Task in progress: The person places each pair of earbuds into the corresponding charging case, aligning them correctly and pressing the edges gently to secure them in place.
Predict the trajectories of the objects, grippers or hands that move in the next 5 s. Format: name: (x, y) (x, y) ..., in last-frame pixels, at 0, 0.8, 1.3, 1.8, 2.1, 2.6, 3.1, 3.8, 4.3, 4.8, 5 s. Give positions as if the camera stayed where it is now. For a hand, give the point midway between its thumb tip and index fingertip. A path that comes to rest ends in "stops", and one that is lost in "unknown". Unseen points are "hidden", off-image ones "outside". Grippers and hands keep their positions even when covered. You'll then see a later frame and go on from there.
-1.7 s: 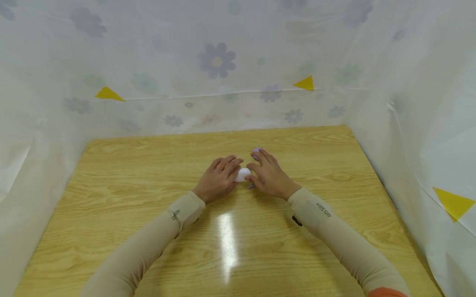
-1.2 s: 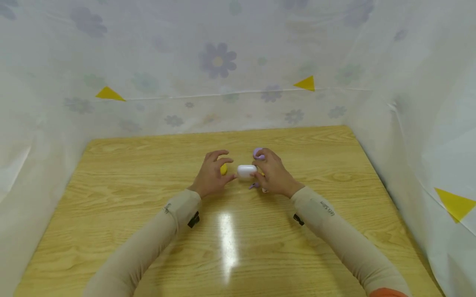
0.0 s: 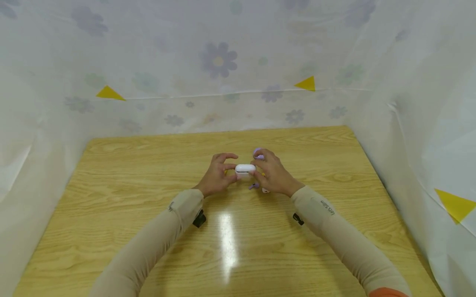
white earbud: hidden (271, 187) (271, 187) (271, 187) (271, 187) (271, 184) (270, 173) (261, 163) (259, 163) (252, 166) (253, 166)
right hand: (253, 169) (256, 157) (274, 173) (275, 188) (274, 188) (274, 184) (276, 172) (266, 167) (263, 168) (255, 169) (256, 168)

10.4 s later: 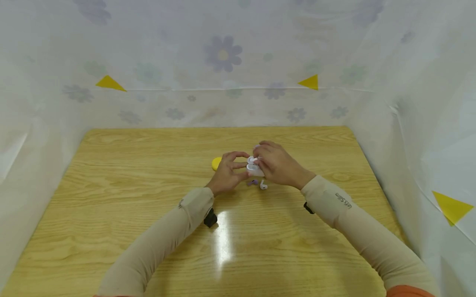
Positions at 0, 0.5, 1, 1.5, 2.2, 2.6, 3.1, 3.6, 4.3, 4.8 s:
right hand: (257, 159) (258, 157) (257, 162) (251, 169) (256, 157) (256, 160) (260, 163) (253, 169) stops

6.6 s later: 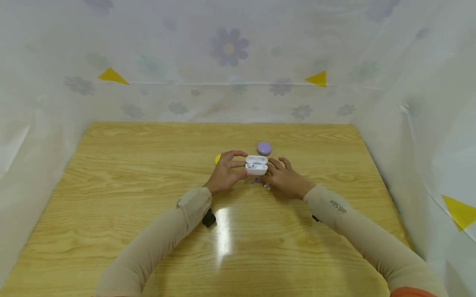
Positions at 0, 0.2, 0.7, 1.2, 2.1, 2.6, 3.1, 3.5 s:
white earbud: (267, 186) (266, 188) (266, 191) (267, 191) (269, 154) (263, 161) stops
right hand: (266, 183) (266, 187) (272, 187) (267, 191) (272, 155) (267, 164) (267, 165) (265, 159)

